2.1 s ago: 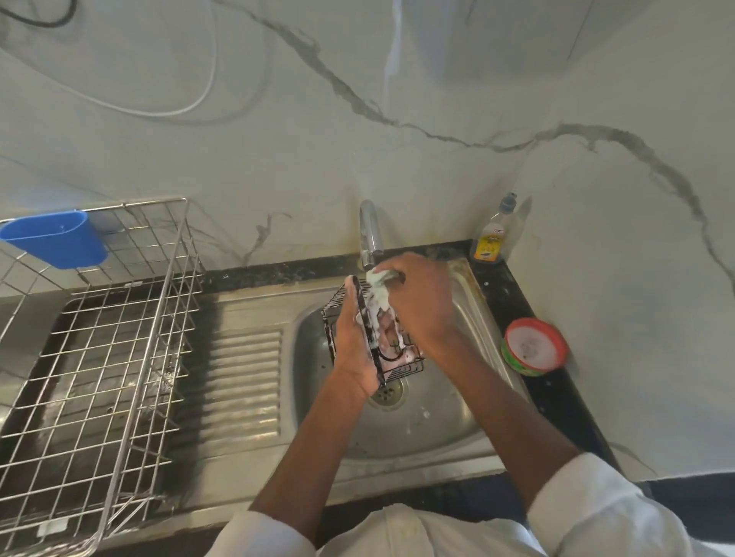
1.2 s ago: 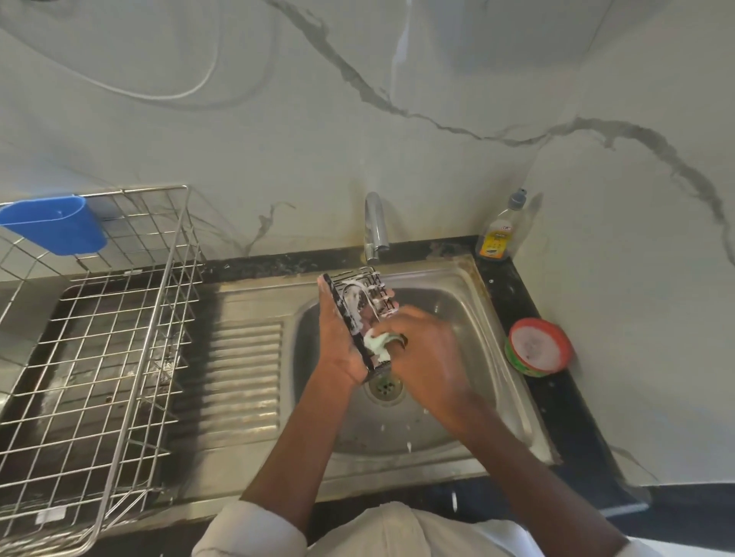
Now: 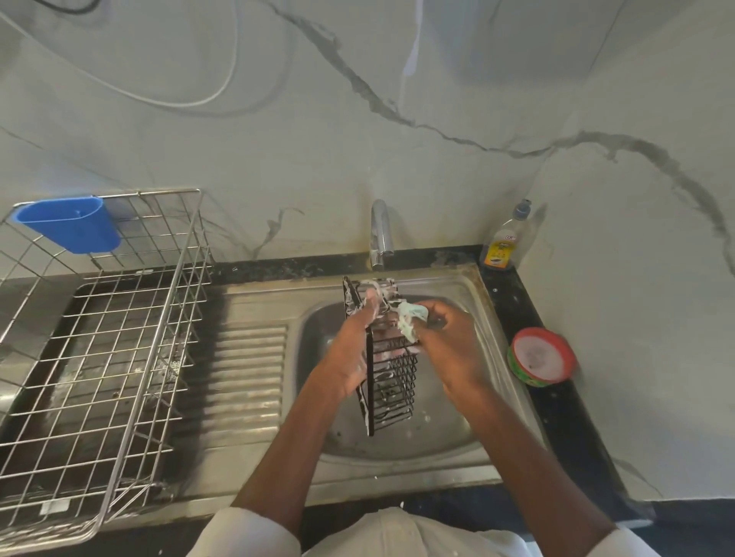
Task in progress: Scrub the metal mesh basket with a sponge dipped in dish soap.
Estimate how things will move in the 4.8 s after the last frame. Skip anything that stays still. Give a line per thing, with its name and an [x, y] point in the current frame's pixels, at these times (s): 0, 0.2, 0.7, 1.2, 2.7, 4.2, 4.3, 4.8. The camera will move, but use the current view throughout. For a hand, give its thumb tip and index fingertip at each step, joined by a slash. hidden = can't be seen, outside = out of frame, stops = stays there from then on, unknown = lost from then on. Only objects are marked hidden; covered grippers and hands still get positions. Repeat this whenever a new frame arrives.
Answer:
small black wire basket: [382, 354] [384, 356] [380, 343] [384, 343] [361, 336] [384, 345] [385, 345] [362, 334]
soapy pale green sponge: [411, 318] [409, 324] [386, 325] [362, 309] [366, 319] [408, 288] [393, 284] [388, 335]
left hand: [376, 298]/[400, 311] [370, 305]/[393, 311] [340, 298]/[379, 288] [355, 306]/[395, 312] [317, 297]/[360, 309] [327, 302]/[374, 298] [330, 302]/[374, 300] [314, 308]/[355, 307]
right hand: [413, 320]/[410, 307] [414, 324]/[403, 311] [395, 324]/[375, 313] [371, 306]/[358, 291] [394, 331]/[376, 318] [419, 287]/[406, 267] [399, 295]/[385, 279] [394, 344]/[381, 323]

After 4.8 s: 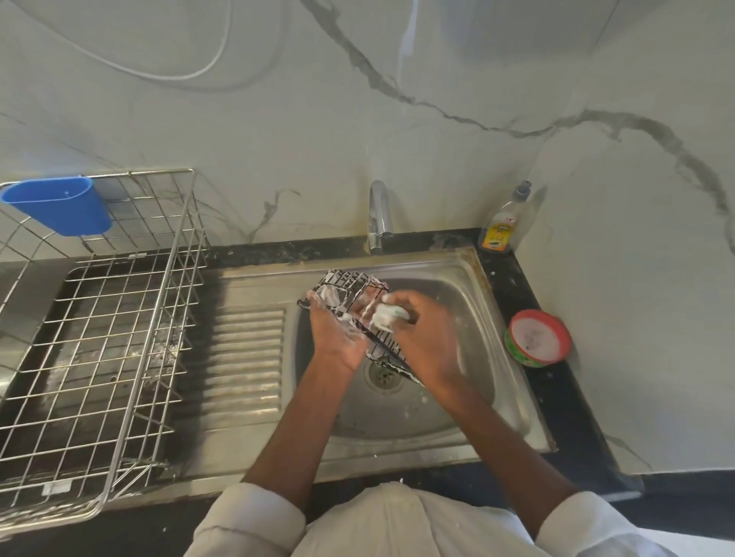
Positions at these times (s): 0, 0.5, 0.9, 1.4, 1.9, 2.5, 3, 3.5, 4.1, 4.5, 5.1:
small black wire basket: [362, 316] [369, 327] [369, 336] [370, 325] [390, 333] [414, 326] [427, 330] [418, 305] [422, 302] [419, 306] [419, 314]
soapy pale green sponge: [388, 316] [377, 313] [358, 283] [402, 288] [404, 277] [408, 266] [426, 276] [406, 301] [372, 308] [388, 307] [387, 283]
left hand: [313, 290]/[354, 289] [310, 279]/[354, 294] [322, 282]/[378, 282] [321, 270]/[365, 287] [342, 281]/[374, 284] [344, 290]/[350, 308] [386, 291]/[381, 304] [360, 289]/[362, 292] [362, 291]/[366, 298] [356, 291]/[366, 294] [362, 289]/[375, 294]
right hand: [394, 325]/[382, 304] [381, 320]/[365, 302] [368, 279]/[352, 267] [409, 289]/[409, 275] [408, 282]/[407, 267] [408, 271]/[406, 262] [432, 276]/[431, 259] [414, 320]/[397, 300] [389, 322]/[369, 306] [408, 315]/[389, 305] [398, 288]/[382, 274]

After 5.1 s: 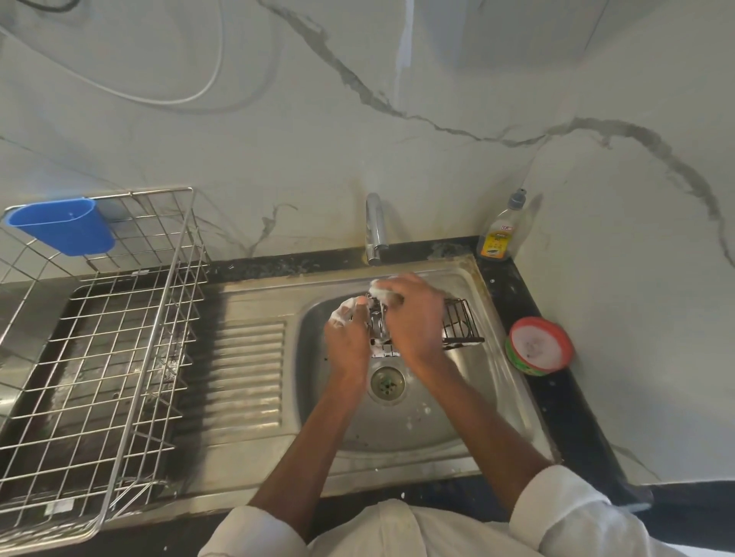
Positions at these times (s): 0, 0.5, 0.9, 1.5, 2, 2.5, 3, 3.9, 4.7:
small black wire basket: [416, 325] [401, 319] [398, 314] [406, 320] [416, 321] [422, 333] [410, 336] [408, 324] [405, 319]
soapy pale green sponge: [382, 295] [380, 316] [375, 322] [402, 312] [384, 296] [399, 302] [413, 288] [387, 325] [401, 305]
left hand: [359, 301]/[372, 306] [341, 304]/[349, 305] [339, 305]/[348, 307] [349, 304]/[356, 305] [362, 299]/[374, 304] [368, 305]/[375, 308] [356, 303]/[356, 306] [352, 302]/[353, 304] [348, 298]/[348, 300]
right hand: [394, 300]/[378, 287] [398, 331]/[380, 322] [380, 329]/[373, 309] [401, 319]/[402, 304] [403, 301]/[388, 285] [417, 306]/[397, 292] [430, 301]/[414, 280] [408, 346]/[386, 333] [430, 328]/[410, 305]

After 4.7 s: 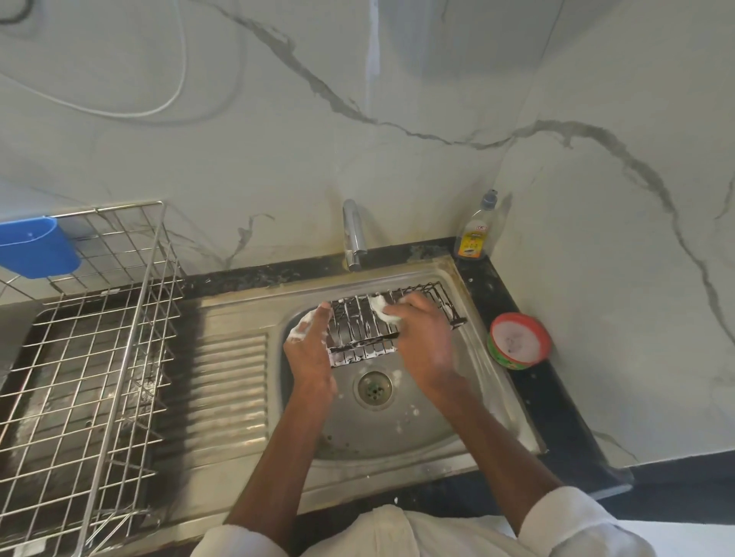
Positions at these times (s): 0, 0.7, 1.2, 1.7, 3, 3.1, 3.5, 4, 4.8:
small black wire basket: [388, 323] [376, 330] [396, 337] [396, 339] [363, 337] [367, 341] [343, 346] [343, 370] [332, 381]
soapy pale green sponge: [384, 309] [411, 313] [392, 303] [421, 301] [387, 318] [385, 320] [390, 328] [373, 343] [343, 373]
left hand: [330, 305]/[330, 307] [322, 316]/[321, 321] [334, 318]/[335, 319] [340, 314]/[338, 313] [350, 328]/[380, 334] [357, 331]/[383, 335] [323, 333]/[343, 317] [282, 339]/[342, 323] [290, 348]/[348, 348]
right hand: [413, 329]/[392, 309] [425, 343]/[407, 325] [406, 318]/[397, 304] [445, 308]/[438, 296] [380, 319]/[375, 316] [380, 320]/[372, 320] [386, 332]/[383, 304] [390, 350]/[368, 324] [367, 387]/[337, 374]

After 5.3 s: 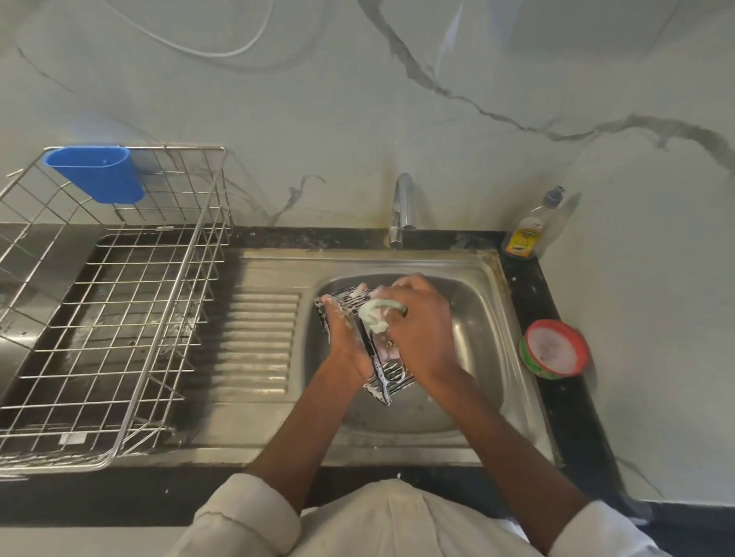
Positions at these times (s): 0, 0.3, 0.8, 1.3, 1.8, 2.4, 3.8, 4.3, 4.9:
small black wire basket: [367, 342] [367, 350] [370, 338] [378, 339] [371, 333] [369, 338] [387, 336] [400, 345] [400, 339]
soapy pale green sponge: [377, 314] [373, 310] [369, 313] [409, 291] [401, 326] [400, 346] [414, 359] [421, 333] [433, 304]
left hand: [334, 297]/[384, 311] [340, 300]/[387, 306] [355, 289]/[386, 304] [356, 286]/[372, 297] [339, 291]/[371, 302] [335, 291]/[361, 307] [357, 291]/[392, 303] [373, 304]/[409, 309] [386, 339]/[411, 342]
right hand: [396, 319]/[374, 295] [392, 317]/[376, 310] [386, 327]/[369, 317] [428, 300]/[411, 278] [421, 340]/[401, 326] [418, 345]/[396, 334] [427, 369]/[404, 364] [450, 351]/[427, 341] [444, 315]/[432, 308]

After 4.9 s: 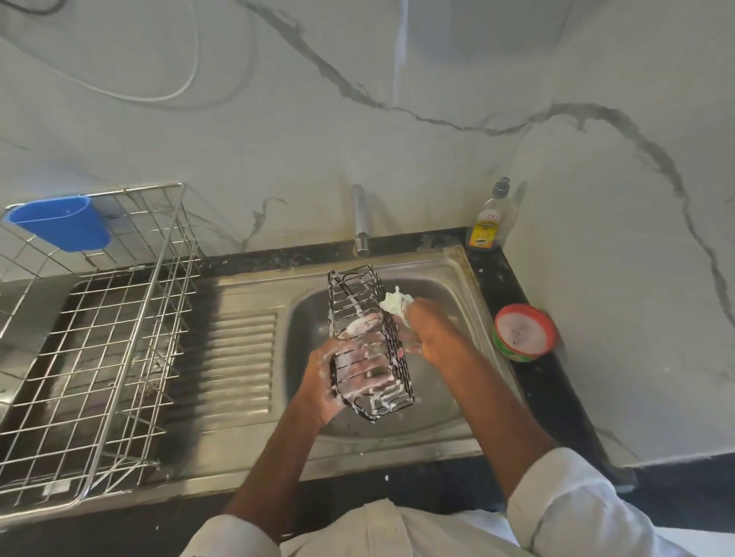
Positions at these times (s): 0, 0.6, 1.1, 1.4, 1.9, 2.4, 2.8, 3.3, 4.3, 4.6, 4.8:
small black wire basket: [369, 342] [377, 333] [396, 330] [394, 329] [402, 321] [404, 317] [409, 317] [414, 314] [401, 316] [407, 318] [398, 322]
soapy pale green sponge: [396, 304] [397, 299] [391, 314] [389, 322] [381, 286] [410, 291] [426, 272] [374, 274] [396, 289] [351, 319] [371, 313]
left hand: [355, 344]/[380, 343] [360, 356]/[363, 342] [353, 279]/[355, 292] [346, 289]/[356, 295] [341, 285]/[356, 297] [344, 286]/[361, 295] [347, 285]/[361, 296] [350, 281]/[365, 296] [342, 286]/[356, 295] [340, 295]/[349, 306] [332, 305]/[342, 304]
right hand: [407, 313]/[397, 309] [402, 308]/[392, 300] [395, 313]/[389, 308] [393, 319]/[385, 319] [379, 286]/[372, 271] [418, 297]/[409, 278] [434, 273]/[426, 255] [381, 296]/[370, 280] [411, 289]/[407, 277] [366, 323]/[350, 318] [394, 327]/[375, 309]

